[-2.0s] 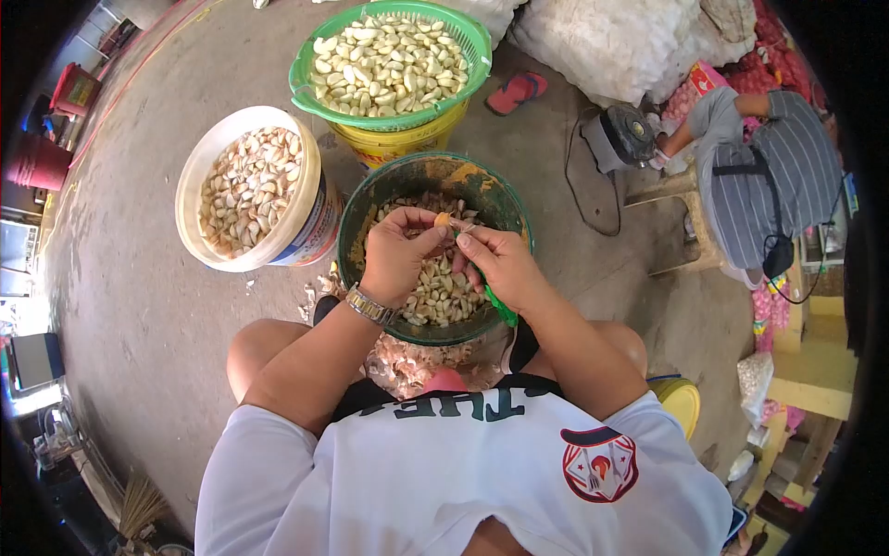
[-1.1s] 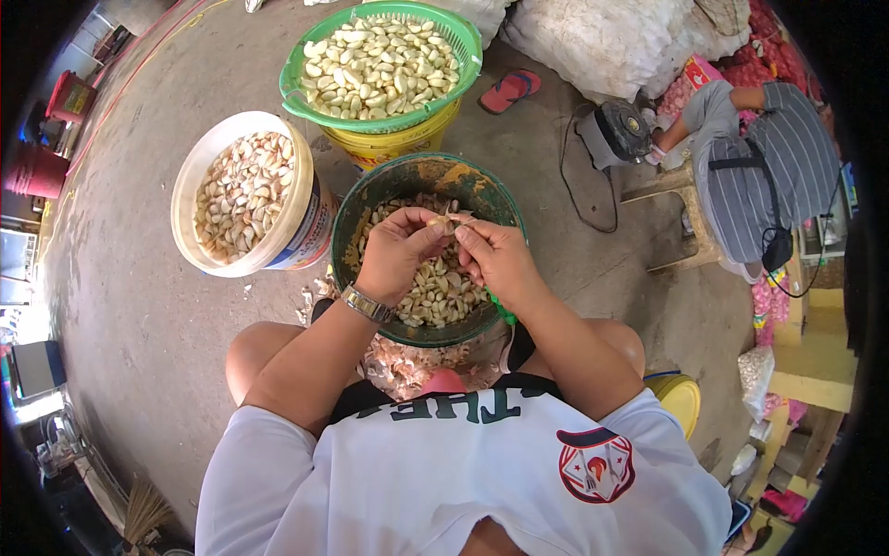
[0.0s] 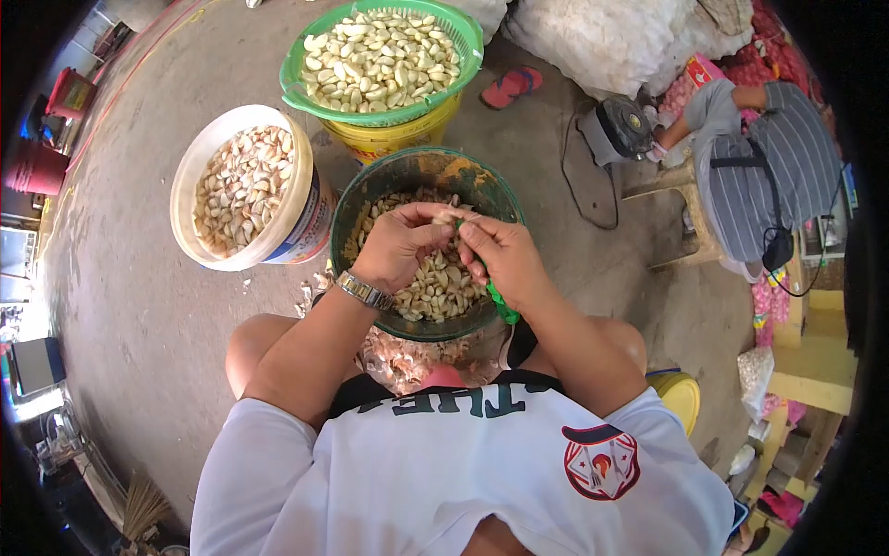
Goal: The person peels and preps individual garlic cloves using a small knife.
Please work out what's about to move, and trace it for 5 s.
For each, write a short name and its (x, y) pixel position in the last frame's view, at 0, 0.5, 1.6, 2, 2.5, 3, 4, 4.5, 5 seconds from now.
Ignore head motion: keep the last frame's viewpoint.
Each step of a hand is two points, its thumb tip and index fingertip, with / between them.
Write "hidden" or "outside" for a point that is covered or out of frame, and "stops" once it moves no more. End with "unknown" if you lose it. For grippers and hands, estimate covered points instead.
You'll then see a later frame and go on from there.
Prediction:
green utility knife: (488, 282) (468, 305) (468, 344) (487, 300) (521, 271) (536, 266) (484, 269) (487, 272) (495, 275)
small brownish garlic clove: (443, 220) (420, 214) hidden hidden hidden hidden hidden hidden hidden
left hand: (444, 224)/(449, 210) (420, 203)/(427, 196) (431, 231)/(427, 232) (431, 237)/(436, 229) (449, 270)/(456, 266) (464, 264)/(464, 263) (449, 233)/(454, 223) (437, 220)/(442, 211) (445, 220)/(453, 213)
right hand: (466, 227)/(455, 240) (453, 306)/(452, 313) (453, 350)/(446, 331) (458, 261)/(450, 243) (491, 227)/(482, 218) (514, 236)/(503, 220) (464, 243)/(455, 219) (460, 246)/(447, 216) (471, 234)/(460, 217)

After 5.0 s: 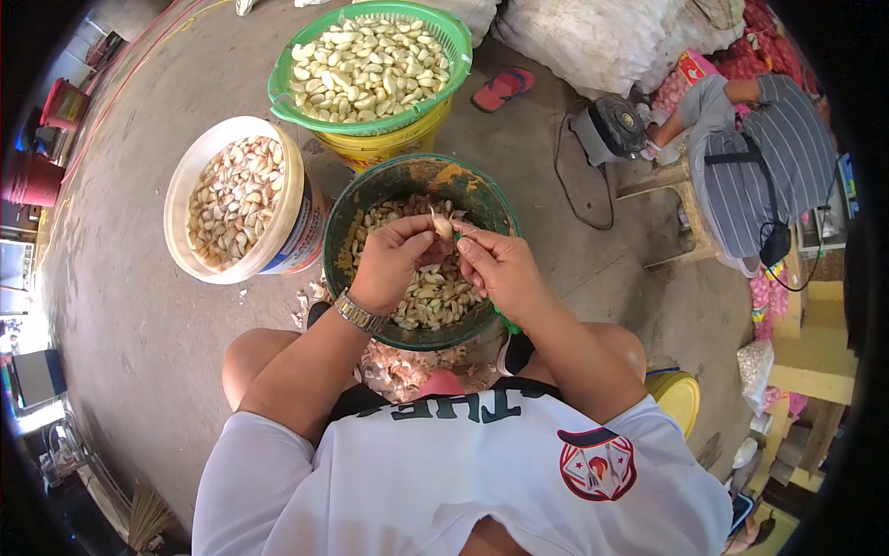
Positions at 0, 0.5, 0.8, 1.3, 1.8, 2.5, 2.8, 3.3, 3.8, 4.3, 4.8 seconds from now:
green utility knife: (488, 285) (487, 289) (494, 284) (486, 290) (493, 287) (498, 287) (479, 334) (534, 351) (504, 322) (526, 332) (533, 327)
garlic clove: (442, 227) (438, 224) (438, 227) (439, 230) (444, 235) (431, 219) (418, 195) hidden hidden hidden hidden
left hand: (435, 231)/(443, 223) (442, 233)/(450, 221) (434, 229)/(441, 219) (442, 233)/(441, 224) (438, 231)/(451, 230) (428, 213)/(450, 215) (413, 192)/(420, 190) (434, 251)/(428, 243) (438, 244)/(436, 245) (450, 346)/(445, 340) (427, 384)/(428, 381)
right hand: (462, 245)/(451, 228) (461, 248)/(447, 235) (475, 236)/(459, 227) (469, 238)/(449, 228) (476, 235)/(454, 229) (487, 227)/(469, 240) (448, 347)/(433, 340) (473, 377)/(467, 375) (478, 312)/(468, 310) (492, 292)/(477, 275) (503, 287)/(486, 275)

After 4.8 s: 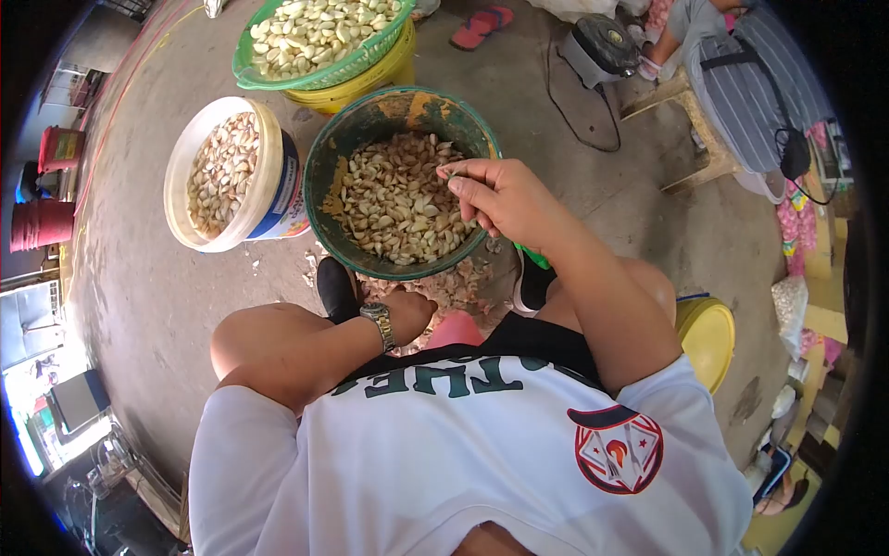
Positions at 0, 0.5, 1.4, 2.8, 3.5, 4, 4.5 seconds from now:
green utility knife: (503, 227) (509, 207) (449, 207) (434, 183) (439, 197) (431, 184) (441, 184)
garlic clove: hidden hidden (385, 158) (383, 136) (381, 142) (381, 144) (388, 145)
left hand: (421, 317)/(423, 314) (451, 214)/(456, 209) (390, 166)/(395, 160) (378, 138)/(391, 135) (384, 146)/(389, 142) (382, 147)/(388, 141) (389, 154)/(393, 143)
right hand: (455, 184)/(442, 178) (473, 179)/(456, 170) (413, 177)/(397, 159) (401, 153)/(397, 142) (402, 152)/(395, 148) (401, 142)/(391, 137) (411, 132)/(401, 140)

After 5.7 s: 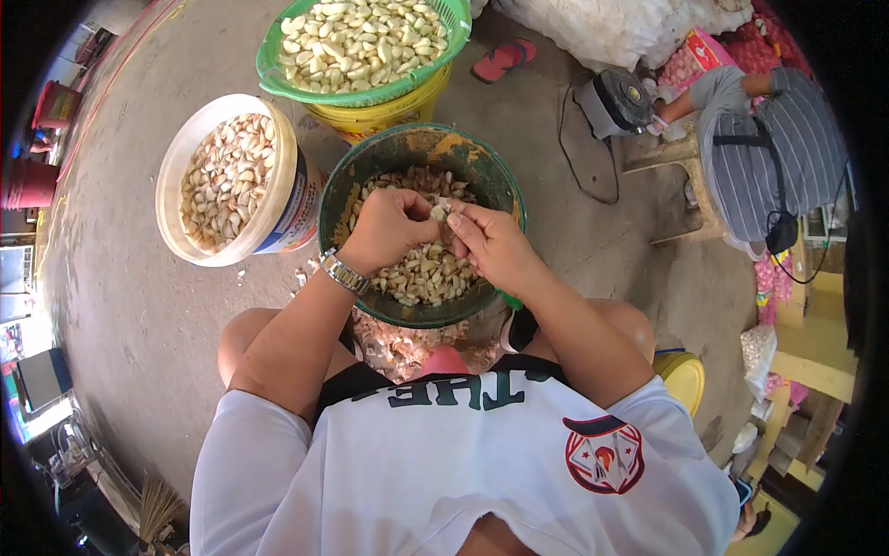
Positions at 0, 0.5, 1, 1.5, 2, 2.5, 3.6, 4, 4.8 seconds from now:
green utility knife: (482, 261) (496, 270) (491, 377) (467, 435) (487, 475) (480, 416) hidden hidden hidden
garlic clove: (438, 213) (425, 197) (438, 303) (424, 371) (444, 428) (424, 368) hidden hidden hidden
left hand: (438, 227)/(428, 221) (424, 201)/(429, 189) (435, 307)/(440, 295) (430, 380)/(423, 363) (439, 428)/(438, 432) (421, 376)/(424, 354) (409, 257)/(415, 237) (451, 279)/(458, 259) (428, 220)/(432, 231)
right hand: (453, 219)/(442, 208) (494, 199)/(477, 216) (477, 337)/(455, 292) (450, 396)/(432, 362) (477, 446)/(455, 441) (442, 380)/(441, 385) (434, 374)/(438, 365) (433, 375)/(436, 368) (443, 346)/(446, 349)

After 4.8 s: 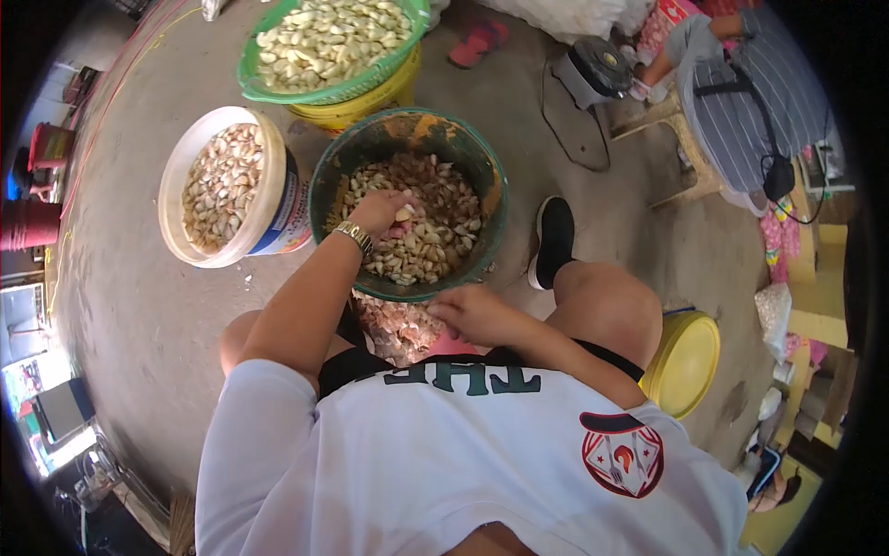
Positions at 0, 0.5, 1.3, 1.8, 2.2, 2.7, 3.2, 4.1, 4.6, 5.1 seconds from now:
green utility knife: hidden (455, 259) (452, 247) (456, 240) (463, 246) (458, 245) (459, 240) (458, 246) (458, 242) (450, 234)
garlic clove: (404, 214) (405, 195) (394, 188) (400, 187) (402, 189) (406, 193) (407, 191) (414, 192) (409, 193) (398, 180)
left hand: (411, 196)/(417, 207) (396, 199)/(405, 186) (398, 198)/(389, 184) (403, 197)/(395, 183) (398, 190)/(403, 179) (405, 195)/(403, 189) (391, 191)/(402, 184) (410, 195)/(414, 182) (398, 189)/(407, 177) (393, 183)/(392, 177)
right hand: (432, 311)/(437, 316) (416, 208)/(415, 227) (414, 203)/(403, 192) (424, 190)/(411, 189) (430, 190)/(420, 181) (424, 193)/(411, 186) (430, 185)/(412, 184) (431, 187)/(418, 197) (432, 187)/(417, 192) (435, 178)/(419, 173)

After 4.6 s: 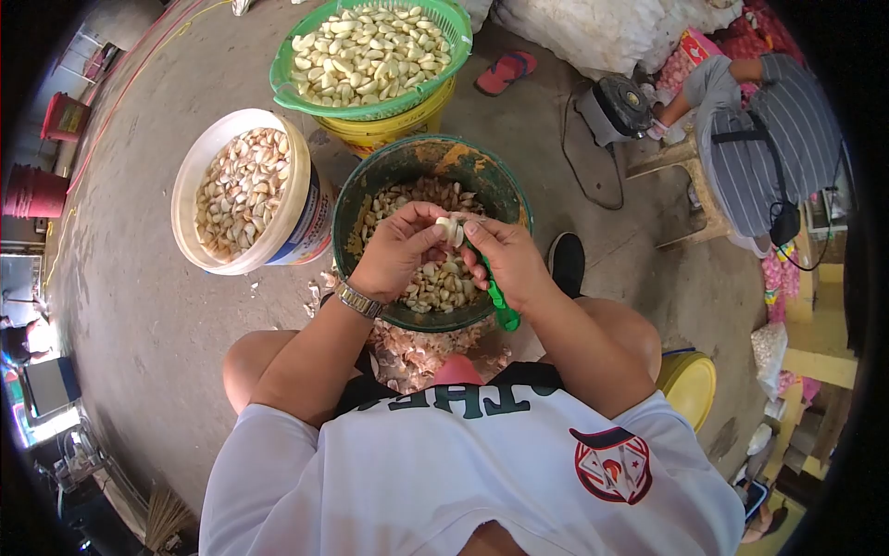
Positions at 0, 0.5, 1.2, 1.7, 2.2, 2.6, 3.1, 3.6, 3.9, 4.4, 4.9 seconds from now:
green utility knife: (490, 282) (484, 274) (491, 274) (486, 276) (491, 281) (487, 280) (491, 286) (504, 281) (495, 295) (510, 280) (498, 296)
left hand: (436, 224)/(444, 212) (432, 217)/(430, 210) (435, 226)/(431, 213) (446, 234)/(433, 222) (441, 231)/(433, 218) (449, 237)/(437, 229) (435, 232)/(438, 220) (444, 245)/(444, 221) (448, 249)/(439, 229) (443, 252)/(442, 220) (451, 249)/(443, 236)
right hand: (471, 226)/(453, 228) (476, 218)/(457, 209) (483, 213)/(458, 216) (457, 238)/(449, 222) (473, 225)/(452, 220) (460, 238)/(451, 222) (471, 230)/(460, 247) (491, 220)/(473, 234) (464, 249)/(450, 236) (505, 215)/(488, 231) (467, 258)/(453, 245)

